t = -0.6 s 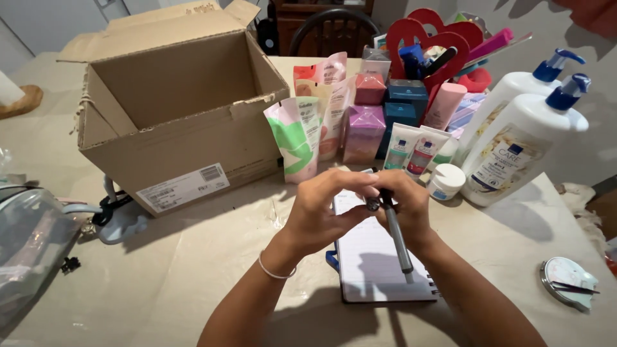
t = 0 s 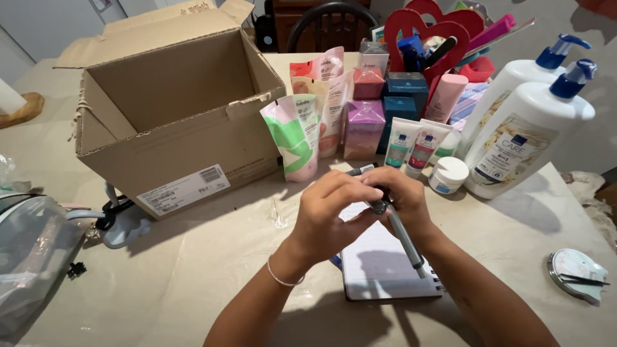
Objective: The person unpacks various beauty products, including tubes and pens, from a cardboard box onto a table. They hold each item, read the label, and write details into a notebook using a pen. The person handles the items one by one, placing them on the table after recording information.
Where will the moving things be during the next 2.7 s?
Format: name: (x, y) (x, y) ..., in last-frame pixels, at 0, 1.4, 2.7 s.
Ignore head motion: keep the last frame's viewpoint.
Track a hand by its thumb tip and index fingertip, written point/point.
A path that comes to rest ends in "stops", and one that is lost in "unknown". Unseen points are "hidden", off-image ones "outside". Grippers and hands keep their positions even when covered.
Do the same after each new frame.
black and gray pen: (403, 236) (378, 199) (379, 202)
dark gray cosmetic stick: (378, 205) (311, 176) (312, 175)
left hand: (382, 204)/(382, 194) (323, 192)/(321, 181) (325, 191)/(323, 180)
right hand: (364, 207)/(367, 185) (346, 225)/(349, 218) (349, 225)/(350, 220)

